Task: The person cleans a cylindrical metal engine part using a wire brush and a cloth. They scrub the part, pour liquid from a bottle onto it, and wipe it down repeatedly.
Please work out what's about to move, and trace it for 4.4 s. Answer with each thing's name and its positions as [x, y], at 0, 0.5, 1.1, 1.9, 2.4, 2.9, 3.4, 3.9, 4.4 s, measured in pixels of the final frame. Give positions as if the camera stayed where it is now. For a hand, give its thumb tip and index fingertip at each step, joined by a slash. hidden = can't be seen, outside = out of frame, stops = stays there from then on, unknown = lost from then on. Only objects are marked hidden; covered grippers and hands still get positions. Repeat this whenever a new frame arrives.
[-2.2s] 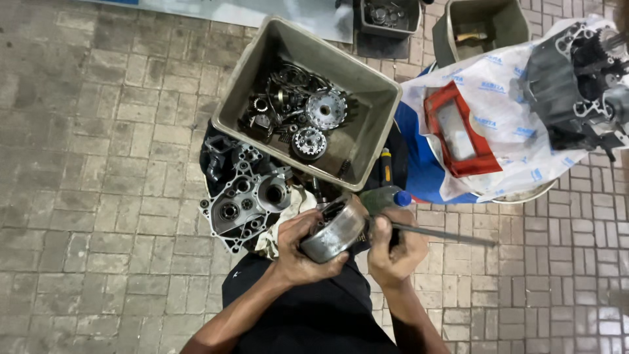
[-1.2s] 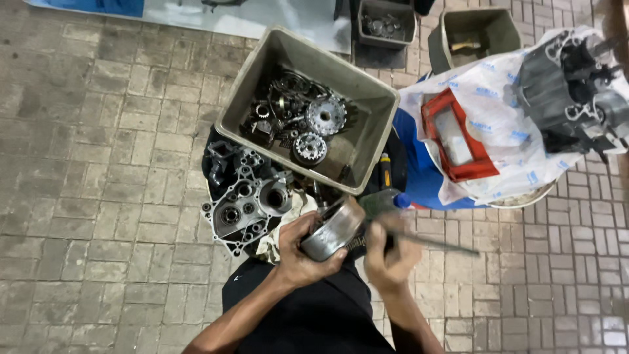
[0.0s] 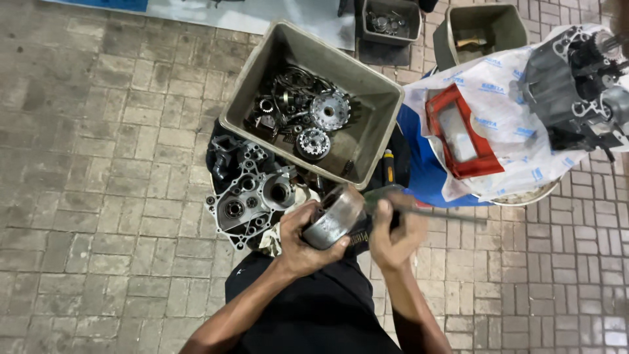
cylindrical metal flywheel rotor: [333, 218] [337, 216] [338, 221] [351, 237] [352, 235] [335, 215] [340, 211] stops
long thin metal scraping tool: [428, 213] [421, 242] [416, 183] [404, 178] [400, 178] [393, 229] [419, 203] [397, 198] [404, 208]
left hand: [347, 238]/[316, 230] [354, 238]/[321, 228] [350, 247]/[320, 232] [353, 244]/[328, 252] [347, 235]/[333, 250] [325, 213]/[316, 237] [325, 207]/[323, 230] [327, 208]/[320, 232] [327, 210]/[325, 232]
right hand: [386, 202]/[380, 200] [365, 220]/[366, 217] [402, 175]/[386, 176] [400, 177]/[379, 184] [390, 175]/[376, 185] [343, 228]/[347, 232] [380, 205]/[372, 207] [366, 201]/[364, 204] [369, 213]/[360, 218]

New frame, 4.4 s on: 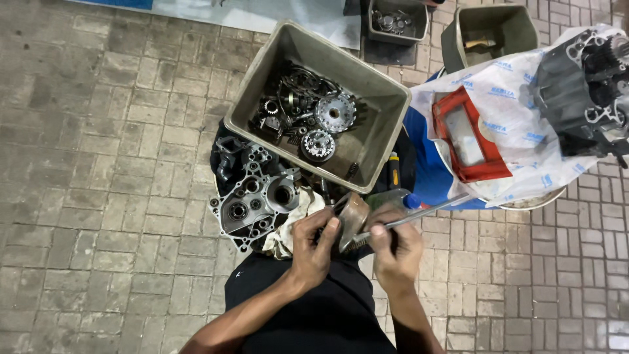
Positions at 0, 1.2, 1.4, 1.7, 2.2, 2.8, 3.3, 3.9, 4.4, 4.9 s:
long thin metal scraping tool: [413, 217] [415, 231] [414, 224] [409, 226] [405, 229] [403, 244] [410, 224] [420, 238] [399, 231] [413, 232]
right hand: [376, 221]/[367, 226] [369, 229]/[372, 228] [363, 227]/[370, 224] [356, 230]/[359, 228] [354, 227]/[355, 228] [353, 234]/[354, 234] [363, 218]/[366, 219] [361, 231]/[366, 228] [357, 231]/[354, 226] [376, 220]/[372, 222]

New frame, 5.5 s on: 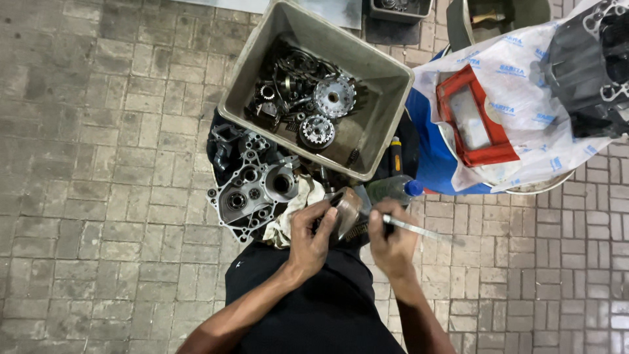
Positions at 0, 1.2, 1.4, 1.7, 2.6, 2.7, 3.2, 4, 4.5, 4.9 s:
long thin metal scraping tool: [411, 227] [403, 243] [410, 249] [411, 244] [400, 257] [401, 255] [406, 266] [405, 238] [411, 238] [403, 241]
right hand: [379, 211]/[372, 215] [368, 219]/[367, 226] [366, 220]/[365, 227] [369, 220]/[368, 225] [353, 229]/[356, 237] [355, 226]/[357, 233] [360, 229]/[361, 235] [364, 214]/[364, 221] [366, 211]/[368, 216] [359, 217]/[362, 220]

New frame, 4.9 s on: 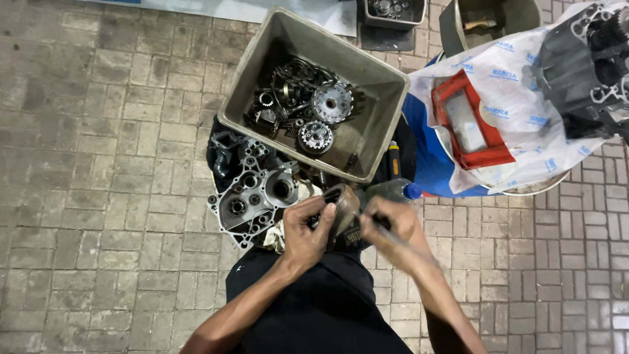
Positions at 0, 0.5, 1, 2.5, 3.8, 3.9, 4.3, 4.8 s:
long thin metal scraping tool: [403, 244] [409, 240] [404, 255] [409, 250] [410, 225] [408, 235] [397, 253] [391, 240]
left hand: [332, 203]/[326, 226] [331, 203]/[326, 225] [336, 205]/[329, 227] [334, 204]/[326, 228] [333, 202]/[325, 226] [334, 201]/[327, 224] [332, 199]/[325, 225] [322, 194]/[323, 226]
right hand: [358, 221]/[362, 225] [360, 223]/[367, 228] [346, 229]/[355, 238] [355, 229]/[360, 232] [371, 200]/[376, 206] [368, 203]/[373, 211] [338, 232]/[349, 233] [344, 217]/[355, 218]

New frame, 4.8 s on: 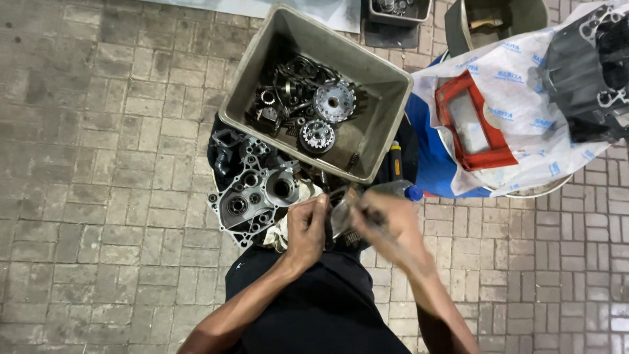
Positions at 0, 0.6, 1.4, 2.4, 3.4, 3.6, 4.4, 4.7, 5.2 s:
cylindrical metal flywheel rotor: [338, 214] [334, 214] [325, 225] [338, 231] [341, 235] [331, 219] [347, 208] [345, 211] [342, 216]
long thin metal scraping tool: [391, 244] [383, 249] [371, 226] [402, 235] [394, 239] [407, 264] [412, 238] [407, 255] [406, 242]
left hand: [322, 196]/[322, 228] [320, 196]/[333, 221] [287, 196]/[303, 220] [343, 258]/[334, 215] [341, 188]/[353, 201] [323, 185]/[345, 194] [340, 175]/[358, 187] [340, 176]/[353, 191] [336, 181]/[354, 187]
right hand: [344, 219]/[355, 221] [330, 228]/[341, 231] [363, 188]/[347, 197] [366, 197]/[351, 205] [348, 207]/[347, 206] [365, 232]/[367, 239] [367, 220]/[369, 212] [353, 232]/[358, 230] [353, 229]/[354, 225]

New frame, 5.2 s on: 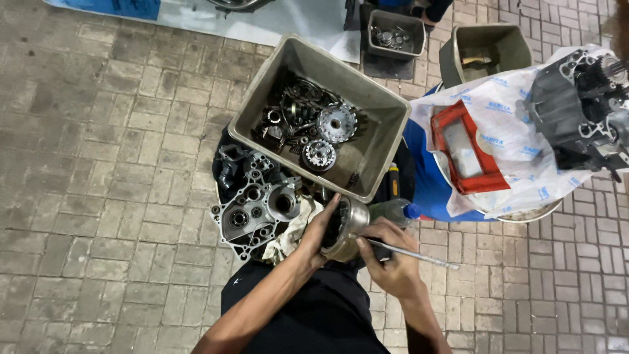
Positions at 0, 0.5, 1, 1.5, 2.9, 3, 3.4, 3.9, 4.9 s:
long thin metal scraping tool: [408, 253] [414, 261] [415, 248] [407, 251] [410, 247] [410, 258] [411, 239] [408, 249] [407, 238]
left hand: [339, 195]/[356, 202] [352, 199]/[357, 210] [349, 197]/[358, 210] [336, 194]/[346, 198] [342, 192]/[353, 205] [338, 194]/[347, 206] [339, 192]/[349, 202] [338, 193]/[347, 202] [334, 187]/[354, 206]
right hand: [357, 239]/[358, 236] [361, 242]/[361, 244] [369, 226]/[368, 228] [354, 239]/[350, 240] [362, 230]/[358, 237] [354, 241]/[356, 246] [365, 217]/[360, 224] [356, 228]/[354, 234] [354, 223]/[352, 230]

